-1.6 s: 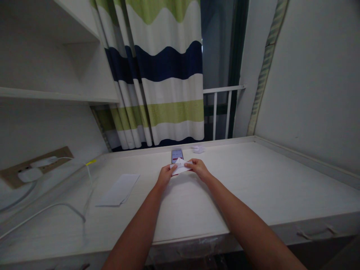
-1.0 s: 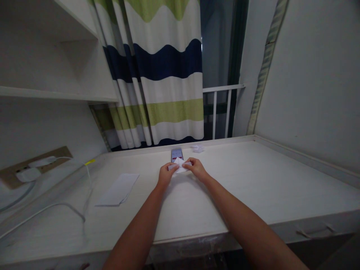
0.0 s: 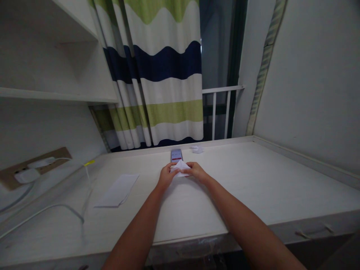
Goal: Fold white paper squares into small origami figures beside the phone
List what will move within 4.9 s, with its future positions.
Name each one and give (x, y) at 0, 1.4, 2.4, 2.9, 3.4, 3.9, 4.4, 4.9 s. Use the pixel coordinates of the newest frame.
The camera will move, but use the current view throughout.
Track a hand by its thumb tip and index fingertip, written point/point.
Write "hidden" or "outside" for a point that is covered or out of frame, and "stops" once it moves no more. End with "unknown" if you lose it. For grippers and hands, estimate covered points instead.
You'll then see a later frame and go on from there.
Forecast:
right hand: (181, 172)/(180, 170) (189, 166)/(188, 165) (188, 167)/(187, 163) (189, 166)/(188, 162) (189, 164)/(188, 163) (189, 163)/(188, 163) (188, 162)/(187, 162) (185, 165)/(183, 166)

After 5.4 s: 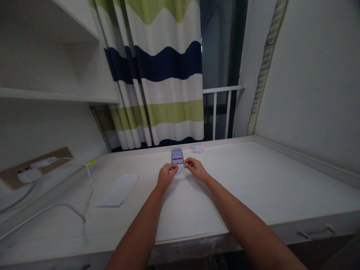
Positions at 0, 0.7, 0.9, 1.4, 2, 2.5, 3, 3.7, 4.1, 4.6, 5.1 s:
left hand: (177, 168)/(179, 168) (180, 168)/(180, 169) (180, 168)/(180, 169) (179, 168)/(182, 169) (178, 165)/(180, 171) (177, 165)/(181, 167) (178, 164)/(181, 167) (184, 171)/(183, 167) stops
right hand: (185, 165)/(184, 165) (183, 166)/(183, 167) (183, 166)/(183, 166) (184, 165)/(184, 166) (186, 161)/(185, 165) (187, 159)/(183, 164) (189, 154)/(187, 164) (182, 167)/(186, 161) stops

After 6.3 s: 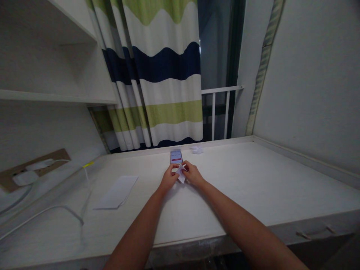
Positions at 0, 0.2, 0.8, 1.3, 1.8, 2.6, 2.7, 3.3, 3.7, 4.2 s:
left hand: (180, 175)/(179, 168) (179, 172)/(178, 167) (178, 169)/(179, 166) (177, 168)/(179, 166) (178, 169)/(179, 164) (179, 169)/(176, 168) (179, 169)/(174, 168) (183, 174)/(182, 173) (183, 174)/(181, 176) (183, 174)/(181, 178)

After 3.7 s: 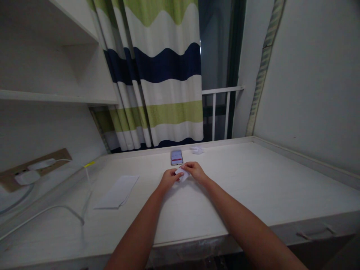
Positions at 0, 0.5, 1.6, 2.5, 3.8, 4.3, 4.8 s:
left hand: (183, 174)/(182, 177) (183, 174)/(181, 178) (182, 170)/(180, 175) (182, 172)/(181, 169) (179, 175)/(179, 170) (179, 174)/(178, 169) (175, 168)/(177, 167)
right hand: (181, 167)/(180, 169) (180, 168)/(180, 170) (181, 166)/(181, 168) (179, 174)/(180, 169) (181, 175)/(179, 169) (178, 174)/(181, 168) (184, 168)/(184, 164)

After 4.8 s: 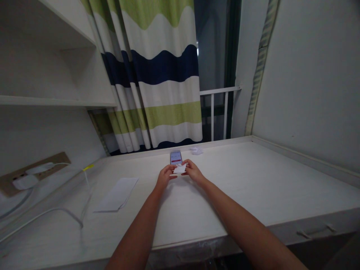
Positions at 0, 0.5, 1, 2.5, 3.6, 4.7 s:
folded white paper: (180, 170) (179, 175) (178, 177) (177, 175) (178, 168) (179, 167)

